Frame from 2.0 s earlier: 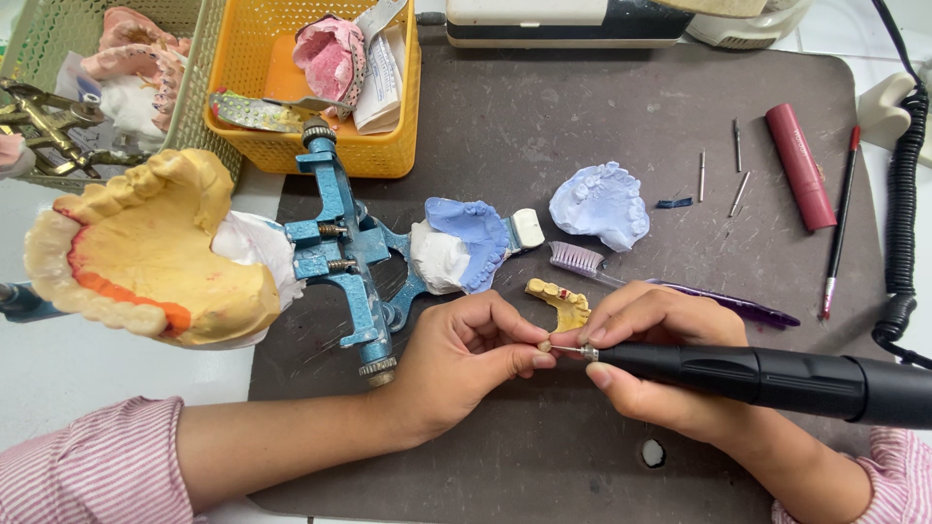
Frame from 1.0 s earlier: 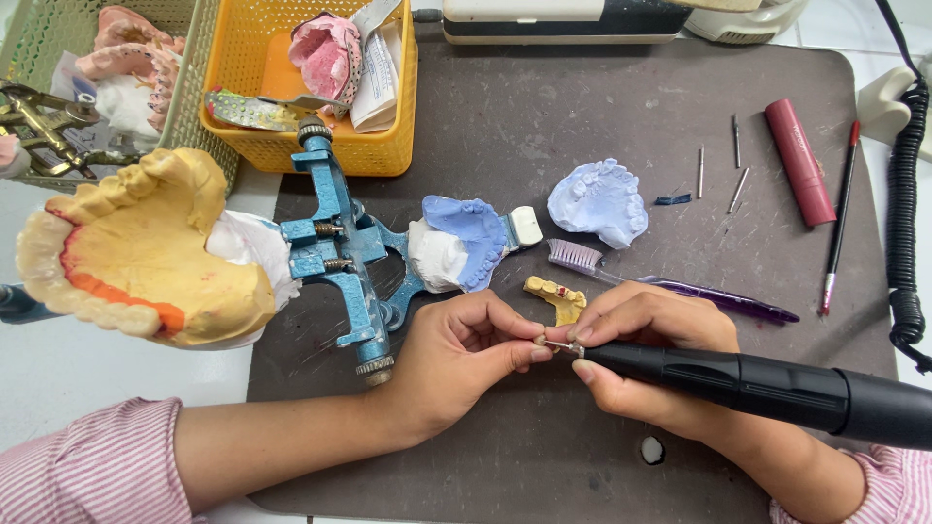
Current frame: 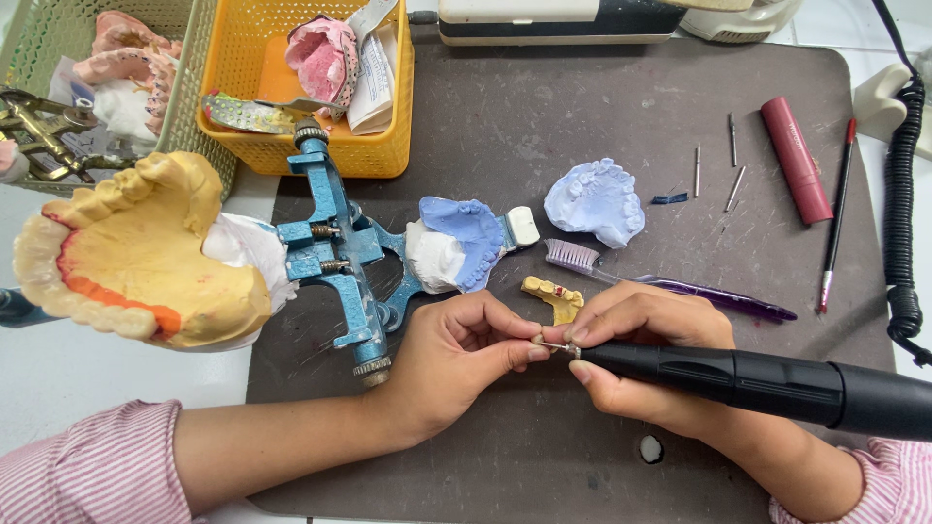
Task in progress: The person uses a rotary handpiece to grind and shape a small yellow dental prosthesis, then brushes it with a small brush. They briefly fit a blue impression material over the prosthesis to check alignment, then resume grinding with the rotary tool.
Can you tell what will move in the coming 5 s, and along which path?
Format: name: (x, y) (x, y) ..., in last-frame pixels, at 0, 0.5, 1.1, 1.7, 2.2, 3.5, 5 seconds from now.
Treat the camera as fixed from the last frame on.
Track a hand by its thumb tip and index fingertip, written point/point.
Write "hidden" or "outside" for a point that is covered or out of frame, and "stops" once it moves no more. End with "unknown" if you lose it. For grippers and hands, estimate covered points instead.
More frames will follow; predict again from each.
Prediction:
black rotary handpiece: (757, 381) (758, 379) (759, 379) (759, 378) (762, 380) (777, 381) (776, 376)

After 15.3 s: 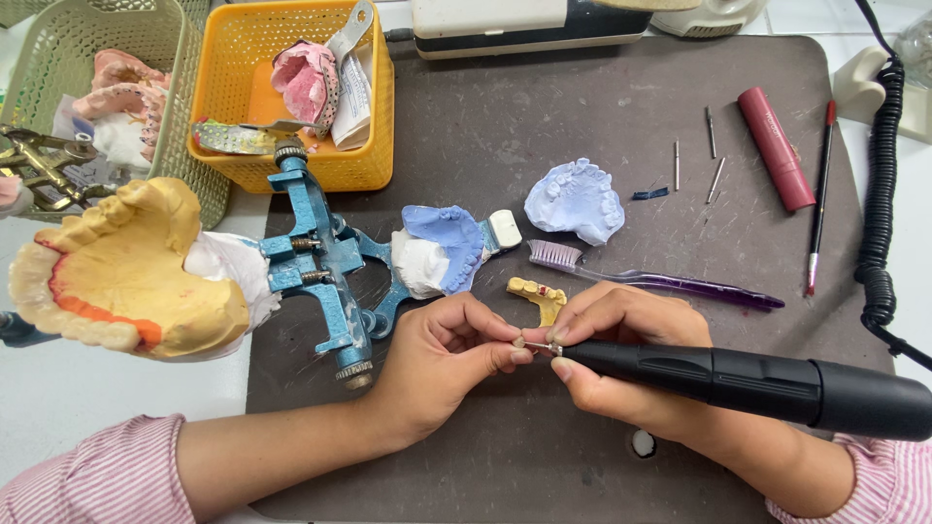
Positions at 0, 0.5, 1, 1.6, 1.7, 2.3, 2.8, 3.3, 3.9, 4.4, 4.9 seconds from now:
black rotary handpiece: (738, 380) (739, 379) (739, 399) (728, 419) stops

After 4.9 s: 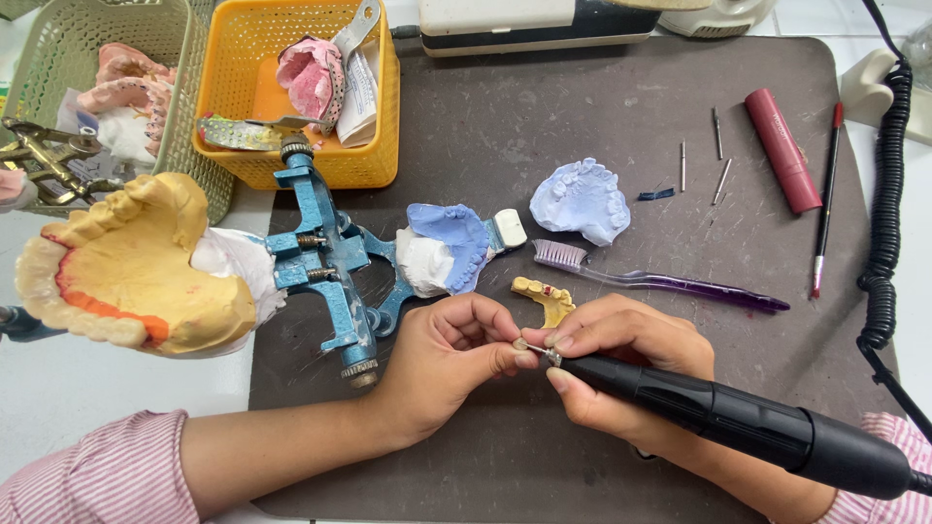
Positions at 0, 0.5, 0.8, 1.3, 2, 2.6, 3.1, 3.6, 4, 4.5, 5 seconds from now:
black rotary handpiece: (730, 418) (729, 417) (731, 417) (732, 416) (732, 415) (731, 415) (731, 418) (731, 421) (731, 424) (730, 422) (745, 407)

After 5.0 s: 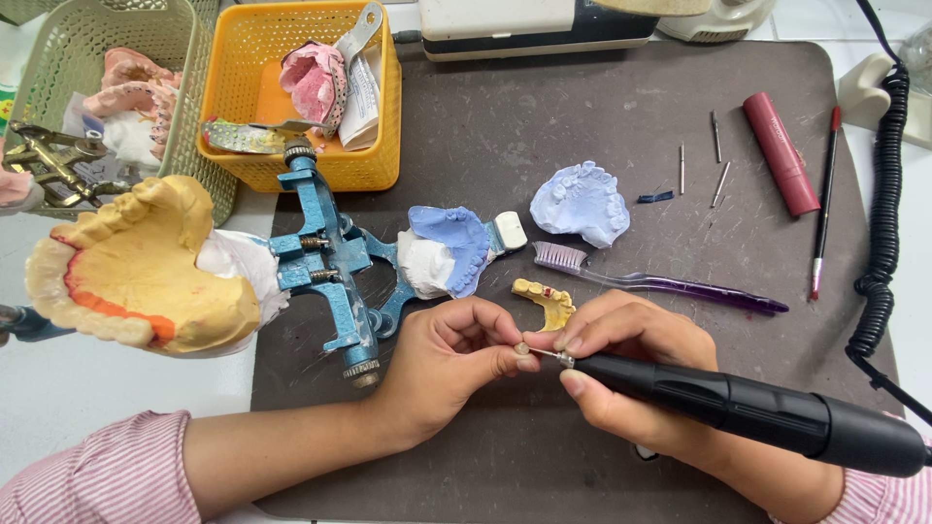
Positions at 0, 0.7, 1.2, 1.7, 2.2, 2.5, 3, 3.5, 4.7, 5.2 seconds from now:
black rotary handpiece: (744, 405) outside outside (916, 101) (917, 91) stops
purple toothbrush: (660, 282) (660, 282) (660, 282) (660, 282) (660, 282) (630, 300) (662, 316) outside (658, 287) (658, 287)
left hand: (522, 357)/(519, 343) (522, 349)/(539, 332) (517, 357)/(537, 336) (512, 361)/(529, 342) (500, 348)/(523, 338) (502, 346)/(521, 333) (512, 352)/(526, 345) (511, 340)/(526, 334) (494, 351)/(503, 369) unknown
right hand: (570, 375)/(576, 352) (824, 154)/(821, 174) outside (870, 26)/(852, 52) (786, 106)/(750, 128) (637, 319)/(625, 292) (651, 348)/(636, 321) outside outside outside

